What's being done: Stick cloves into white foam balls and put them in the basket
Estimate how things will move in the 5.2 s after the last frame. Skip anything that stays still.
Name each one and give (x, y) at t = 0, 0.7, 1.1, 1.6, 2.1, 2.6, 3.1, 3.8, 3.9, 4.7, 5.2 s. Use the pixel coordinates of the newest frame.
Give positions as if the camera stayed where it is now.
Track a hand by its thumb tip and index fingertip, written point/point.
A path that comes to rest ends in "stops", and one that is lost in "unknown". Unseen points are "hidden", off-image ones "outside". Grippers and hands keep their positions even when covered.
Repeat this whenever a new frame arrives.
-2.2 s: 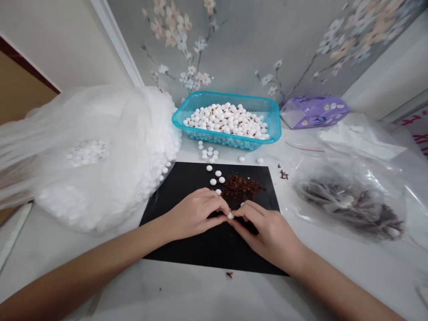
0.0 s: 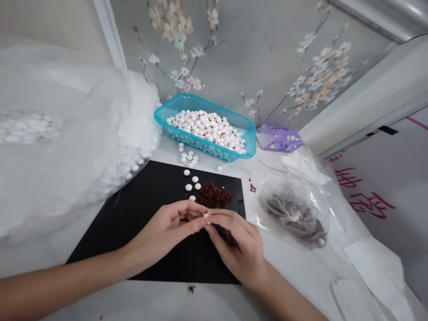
white foam ball: (206, 216) (205, 217) (207, 221) (207, 223) (202, 215) (196, 219) (198, 209) (199, 206) (199, 206) (203, 210) (206, 219)
brown clove: hidden hidden hidden (213, 223) (233, 203) (241, 200) hidden hidden hidden hidden hidden
brown clove: hidden hidden hidden hidden hidden hidden hidden hidden (223, 204) (217, 214) (219, 219)
left hand: (208, 220)/(211, 214) (207, 221)/(204, 219) (209, 226)/(205, 225) (208, 228)/(203, 224) (204, 212)/(211, 208) (204, 230)/(199, 220) (203, 212)/(205, 208) (200, 203)/(206, 204) (200, 203)/(206, 204) (205, 210)/(210, 209) (209, 221)/(206, 219)
right hand: (211, 229)/(206, 223) (217, 226)/(210, 225) (218, 226)/(213, 229) (218, 227)/(216, 231) (236, 207)/(236, 209) (245, 200)/(246, 202) (231, 213)/(225, 209) (226, 209)/(222, 209) (229, 208)/(224, 207) (224, 215)/(223, 216) (225, 224)/(222, 222)

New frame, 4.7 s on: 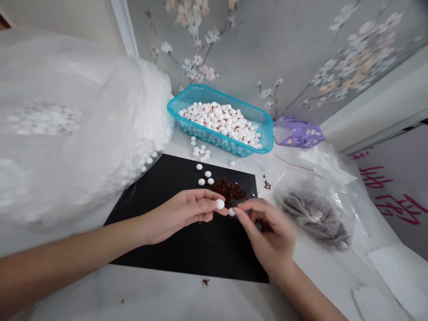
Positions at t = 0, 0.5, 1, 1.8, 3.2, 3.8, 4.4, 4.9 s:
white foam ball: (220, 204) (225, 214) (227, 219) (226, 219) stops
brown clove: (232, 209) (235, 214) (233, 217) (231, 217) (226, 215) hidden hidden (227, 215)
left hand: (221, 204)/(225, 203) (225, 216)/(221, 214) (228, 220)/(230, 216) (227, 222)/(228, 216) (225, 216)/(225, 213) stops
right hand: (239, 210)/(239, 211) (241, 219)/(240, 218) (240, 221)/(237, 222) (238, 223)/(234, 221) (230, 221)/(228, 220) (226, 222)/(229, 217) (223, 224)/(233, 214) (226, 222)/(225, 217)

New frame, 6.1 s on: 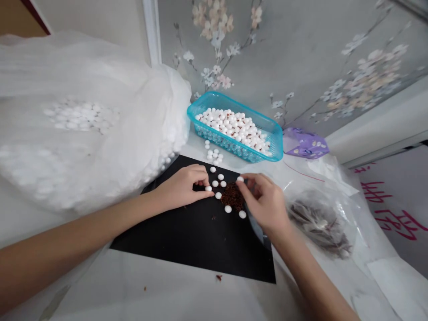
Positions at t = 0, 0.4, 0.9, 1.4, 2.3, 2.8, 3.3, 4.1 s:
white foam ball: (209, 189) (206, 179) (203, 167) stops
white foam ball: (240, 180) (226, 209) (219, 194) (210, 180) (229, 203) (229, 205) (229, 207) (216, 202)
left hand: (213, 192)/(207, 192) (218, 196)/(223, 178) (224, 194)/(223, 193) (211, 179)/(210, 181) (231, 204)/(234, 202) (232, 208)/(233, 207) (231, 210)/(232, 212) (215, 206)/(217, 201)
right hand: (240, 182)/(239, 181) (230, 218)/(225, 205) (230, 218)/(233, 197) (227, 217)/(225, 215) (239, 212)/(235, 213) (238, 214)/(235, 215) (234, 212)/(236, 217) (217, 164)/(214, 161)

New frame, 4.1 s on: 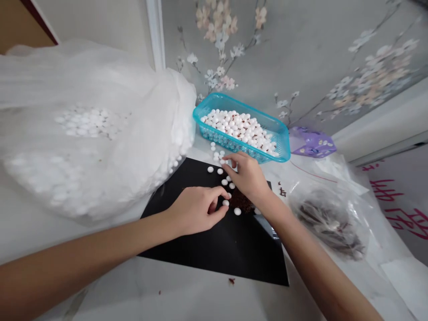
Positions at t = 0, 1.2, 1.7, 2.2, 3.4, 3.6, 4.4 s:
white foam ball: (223, 161) (232, 194) (233, 195) (234, 195) (232, 189) (232, 189) (230, 185)
brown clove: hidden hidden hidden (250, 196) (237, 185) (236, 186) (232, 184)
left hand: (225, 207)/(226, 202) (234, 198)/(233, 196) (235, 199)/(233, 197) (235, 199)/(234, 198) (232, 193)/(234, 190) (232, 193)/(233, 192) (231, 189)/(229, 189)
right hand: (225, 165)/(222, 162) (255, 214)/(249, 208) (254, 211)/(247, 202) (257, 200)/(253, 197) (241, 185)/(240, 188) (240, 187)/(239, 188) (234, 191)/(235, 186)

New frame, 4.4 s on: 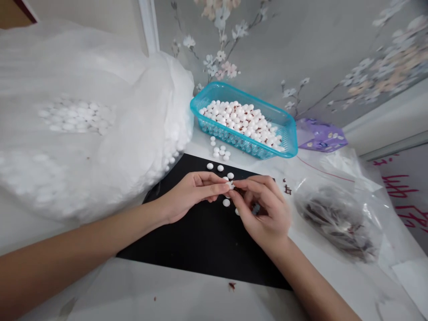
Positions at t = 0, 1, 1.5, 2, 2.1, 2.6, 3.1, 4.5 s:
white foam ball: (230, 185) (230, 188) (226, 196) (219, 197) (219, 197) (219, 197) (219, 197) hidden
white foam ball: (226, 158) (226, 158) (226, 158) (230, 161) (228, 173) (223, 181) (223, 182) (228, 189)
brown clove: (233, 184) (230, 193) (229, 196) hidden hidden hidden hidden hidden
left hand: (231, 189)/(229, 189) (231, 190)/(227, 192) (228, 199)/(226, 197) (225, 187)/(228, 187) (222, 176)/(227, 181) (227, 185)/(222, 180) (227, 186)/(222, 182) (232, 196)/(228, 188)
right hand: (235, 191)/(235, 187) (234, 193)/(232, 189) (242, 166)/(238, 163) (233, 165)/(231, 161) (232, 176)/(230, 172) (244, 204)/(240, 206) (243, 200)/(241, 207) (241, 191)/(242, 179)

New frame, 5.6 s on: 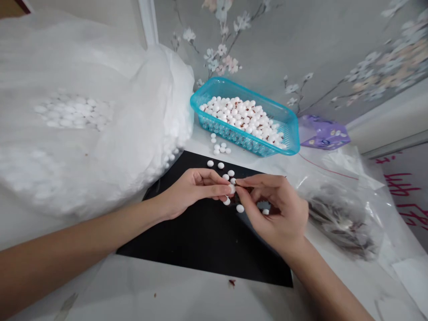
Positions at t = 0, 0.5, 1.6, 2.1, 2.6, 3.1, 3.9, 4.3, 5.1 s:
white foam ball: (231, 189) (232, 186) (230, 184) (230, 184) (230, 185) (231, 183) (227, 179) (227, 185) (219, 185)
white foam ball: (228, 151) (228, 151) (228, 151) (228, 151) (228, 151) (228, 151) (228, 151) (226, 150) (256, 196)
left hand: (232, 190)/(228, 189) (232, 188)/(228, 186) (230, 187)/(229, 185) (230, 187)/(227, 187) (229, 187)/(227, 188) (231, 184)/(231, 184) (228, 179)/(229, 176) (231, 187)/(228, 189) (223, 190)/(219, 184)
right hand: (243, 190)/(247, 184) (237, 193)/(244, 185) (235, 192)/(253, 210) (234, 192)/(251, 209) (233, 192)/(254, 214) (235, 189)/(241, 184) (242, 167)/(245, 175) (228, 156)/(226, 150) (257, 201)/(254, 198)

